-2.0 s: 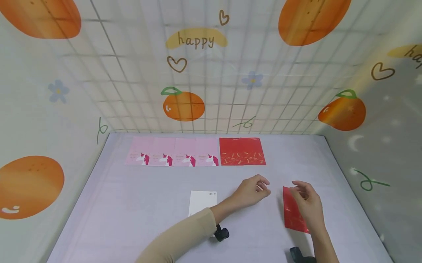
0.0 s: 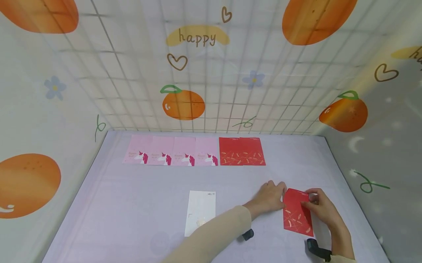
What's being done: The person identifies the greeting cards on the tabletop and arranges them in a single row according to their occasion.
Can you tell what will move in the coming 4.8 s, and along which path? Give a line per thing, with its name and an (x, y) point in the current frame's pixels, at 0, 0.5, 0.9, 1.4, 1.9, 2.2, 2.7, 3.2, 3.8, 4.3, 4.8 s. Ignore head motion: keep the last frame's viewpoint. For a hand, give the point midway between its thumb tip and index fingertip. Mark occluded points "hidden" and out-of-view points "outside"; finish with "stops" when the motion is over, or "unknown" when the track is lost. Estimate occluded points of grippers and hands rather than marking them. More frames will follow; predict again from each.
red card with gold pattern: (298, 212) (298, 212) (294, 208) (280, 201) (258, 201) (246, 201) (232, 204) (229, 204) (219, 188) stops
left hand: (282, 200) (281, 204) (281, 200) (267, 192) (245, 193) (233, 193) (220, 195) (216, 195) (205, 182) stops
right hand: (302, 197) (305, 194) (305, 188) (292, 181) (269, 180) (257, 181) (243, 183) (239, 182) (234, 185) (229, 188) (230, 188)

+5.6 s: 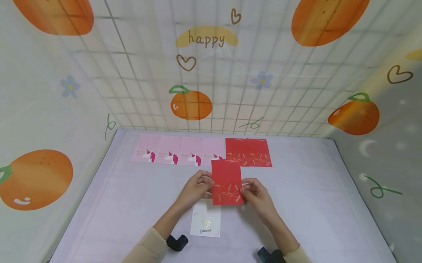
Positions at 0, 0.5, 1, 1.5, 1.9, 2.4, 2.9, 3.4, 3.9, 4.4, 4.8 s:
red card with gold pattern: (227, 183) (228, 179) (228, 180) (227, 176) (231, 175) (245, 170) (262, 165) (268, 163) (278, 156) (283, 150) (281, 151)
left hand: (213, 179) (213, 184) (213, 184) (213, 181) (217, 178) (232, 172) (249, 167) (255, 165) (259, 164) (255, 165) (243, 168)
right hand: (239, 185) (240, 183) (240, 184) (240, 184) (243, 183) (257, 178) (274, 173) (281, 169) (290, 162) (296, 153) (294, 155)

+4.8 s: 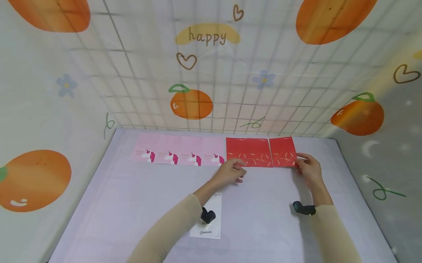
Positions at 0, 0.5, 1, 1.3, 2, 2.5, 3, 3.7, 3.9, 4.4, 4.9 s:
left hand: (244, 169) (223, 177) (201, 181) (200, 186) (196, 192) (195, 193) stops
right hand: (296, 155) (295, 156) (294, 156) (294, 157) (294, 158) (283, 162) (264, 169) (237, 183) (232, 186) (224, 193) (221, 195)

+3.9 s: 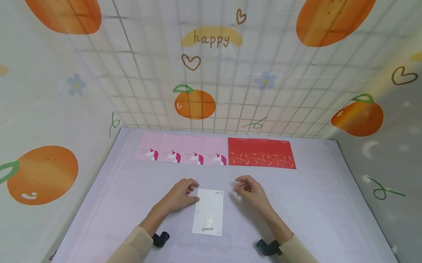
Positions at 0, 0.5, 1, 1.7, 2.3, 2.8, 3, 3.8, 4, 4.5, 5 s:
white card with diamond drawing: (208, 212) (208, 212) (209, 212) (208, 212) (208, 213) (208, 211) (208, 211) (210, 209) (211, 208) (211, 201) (208, 191)
left hand: (197, 193) (198, 193) (198, 194) (198, 195) (197, 194) (198, 193) (198, 193) (199, 192) (199, 190) (197, 184) (192, 177)
right hand: (234, 184) (226, 191) (223, 193) (222, 194) (222, 194) (222, 193) (222, 192) (223, 189) stops

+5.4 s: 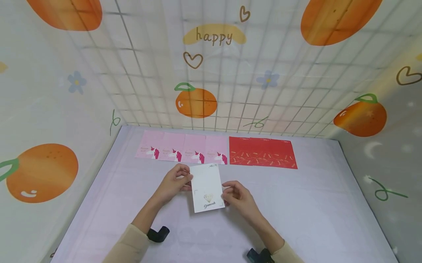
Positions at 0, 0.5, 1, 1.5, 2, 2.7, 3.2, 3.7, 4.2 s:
white card with diamond drawing: (206, 188) (208, 188) (209, 188) (213, 183) (216, 180) (216, 180) (224, 178) (241, 175) (254, 175)
left hand: (190, 174) (191, 174) (192, 174) (197, 178) (201, 185) (202, 186) (210, 182) (227, 179) (240, 178)
right hand: (221, 190) (221, 192) (222, 191) (225, 187) (228, 185) (228, 185) (235, 184) (252, 181) (264, 181)

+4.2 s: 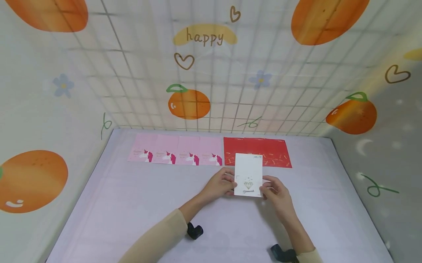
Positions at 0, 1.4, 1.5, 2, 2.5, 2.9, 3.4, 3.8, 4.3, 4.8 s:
white card with diamond drawing: (249, 175) (272, 170) (273, 169) (288, 159) (300, 152) (303, 151) (303, 153) stops
left hand: (235, 179) (259, 174) (260, 174) (263, 171) (258, 172) (240, 177) (215, 185) (201, 187) (197, 186) (195, 185)
right hand: (259, 181) (284, 176) (286, 175) (300, 165) (311, 157) (313, 156) (312, 157) (313, 158) stops

